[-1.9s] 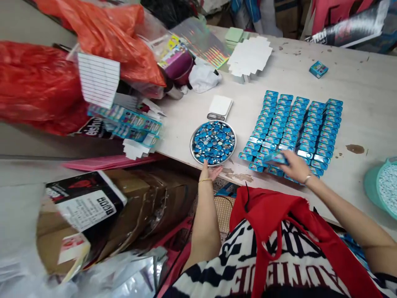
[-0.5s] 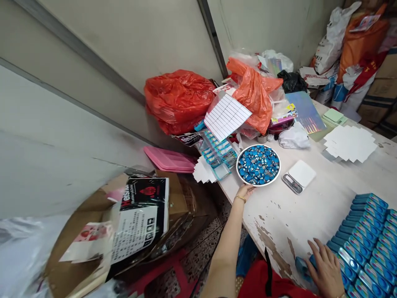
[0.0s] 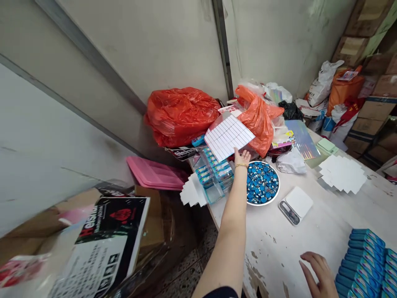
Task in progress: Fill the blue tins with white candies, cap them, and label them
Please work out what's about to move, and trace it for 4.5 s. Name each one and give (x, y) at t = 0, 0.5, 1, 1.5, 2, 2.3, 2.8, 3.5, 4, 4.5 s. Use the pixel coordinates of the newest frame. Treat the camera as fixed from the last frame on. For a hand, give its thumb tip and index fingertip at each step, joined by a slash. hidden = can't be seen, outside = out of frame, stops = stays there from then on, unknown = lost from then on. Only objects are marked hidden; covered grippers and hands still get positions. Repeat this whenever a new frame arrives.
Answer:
sheet of holographic labels: (229, 137) (274, 168) hidden hidden outside outside outside outside outside outside
left hand: (235, 145)/(241, 147) (324, 238)/(324, 220) outside unknown
right hand: (303, 268)/(300, 259) (341, 225)/(324, 205) unknown

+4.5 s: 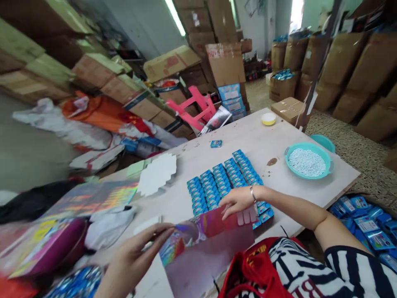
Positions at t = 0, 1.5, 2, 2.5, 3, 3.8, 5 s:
sheet of holographic labels: (208, 247) (244, 198) (247, 198) (247, 198) (247, 198) (247, 198) (246, 188)
left hand: (170, 239)/(169, 234) (240, 174)/(241, 175) (231, 151)/(228, 155) (231, 148)/(229, 149) (232, 153)/(231, 154) (232, 154)/(226, 152) (240, 170)/(243, 170)
right hand: (224, 220)/(228, 216) (245, 166)/(247, 170) (238, 150)/(240, 152) (236, 145)/(238, 148) (238, 149)/(239, 152) (239, 152)/(237, 152) (243, 167)/(245, 170)

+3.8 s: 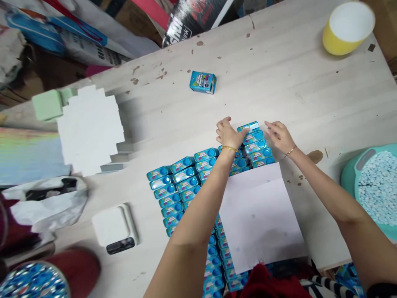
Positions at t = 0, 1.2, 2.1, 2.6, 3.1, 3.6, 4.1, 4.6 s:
sheet of holographic labels: (262, 217) (267, 223) (267, 229) (275, 224) (275, 224) (275, 224) (274, 229) (272, 255)
holographic label strip: hidden hidden (253, 182) (262, 140) (259, 135) (256, 136) stops
left hand: (246, 130)/(233, 120) (261, 189)/(266, 184) (249, 181)/(238, 183) (254, 142)/(249, 144) (250, 137)/(249, 140) (249, 139)/(241, 133) (252, 155)/(253, 153) (260, 214)/(259, 213)
right hand: (265, 133)/(259, 128) (270, 179)/(270, 185) (268, 187)/(265, 171) (272, 137)/(274, 145) (269, 131)/(268, 137) (269, 140)/(262, 132) (276, 180)/(273, 174) (277, 223)/(273, 212)

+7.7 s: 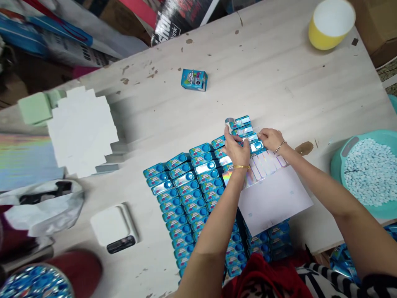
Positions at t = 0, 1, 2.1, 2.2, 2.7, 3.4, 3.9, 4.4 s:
sheet of holographic labels: (270, 194) (270, 194) (270, 194) (270, 194) (271, 209) (272, 228) (272, 224) (270, 231)
holographic label strip: (230, 123) (233, 120) (254, 147) stops
holographic label strip: hidden hidden hidden hidden hidden (245, 161) (244, 172) (248, 170)
left hand: (246, 140)/(228, 125) (223, 122)/(222, 128) (250, 148)/(244, 146) (250, 149)/(239, 143) (249, 160)/(244, 154) (253, 189)/(258, 182) (247, 210)/(245, 201) (250, 208)/(255, 193)
right hand: (259, 135)/(259, 137) (252, 130)/(250, 120) (265, 142)/(265, 144) (266, 143)/(264, 141) (262, 161)/(266, 151) (261, 181)/(262, 186) (263, 179)/(264, 182) (260, 183)/(262, 188)

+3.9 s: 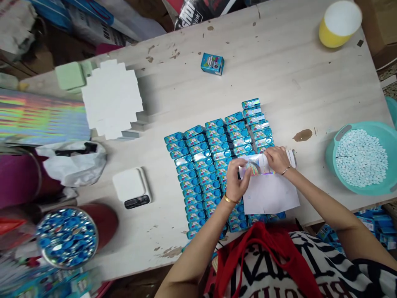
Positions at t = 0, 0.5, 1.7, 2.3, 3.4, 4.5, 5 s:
sheet of holographic labels: (269, 184) (267, 194) (273, 171) stops
holographic label strip: (251, 139) (253, 142) (247, 119) (248, 120) (268, 134) (266, 141) hidden
left hand: (251, 169)/(250, 162) (252, 173)/(257, 161) (261, 135)/(245, 122) (260, 134)/(247, 122) (264, 134)/(260, 137) (261, 143)/(255, 139) (256, 144)/(260, 142)
right hand: (265, 153)/(265, 157) (262, 156)/(263, 162) (273, 130)/(274, 135) (274, 131)/(271, 135) (278, 131)/(273, 137) (276, 141)/(273, 138) (269, 156)/(274, 143)

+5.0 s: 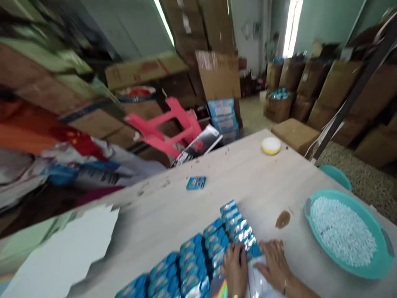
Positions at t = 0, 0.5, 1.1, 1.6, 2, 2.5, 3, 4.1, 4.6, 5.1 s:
sheet of holographic labels: (256, 283) outside outside outside outside outside outside outside stops
holographic label strip: hidden hidden hidden hidden hidden hidden hidden (268, 274) (258, 246) (256, 248)
holographic label strip: hidden hidden hidden hidden hidden outside outside (236, 253) (234, 235) (232, 234)
left hand: (241, 247)/(245, 242) outside outside outside outside outside outside (259, 275)/(239, 262) (251, 253)/(234, 241) (251, 254)/(234, 239)
right hand: (258, 258)/(257, 238) outside/(254, 291) outside outside outside outside outside unknown

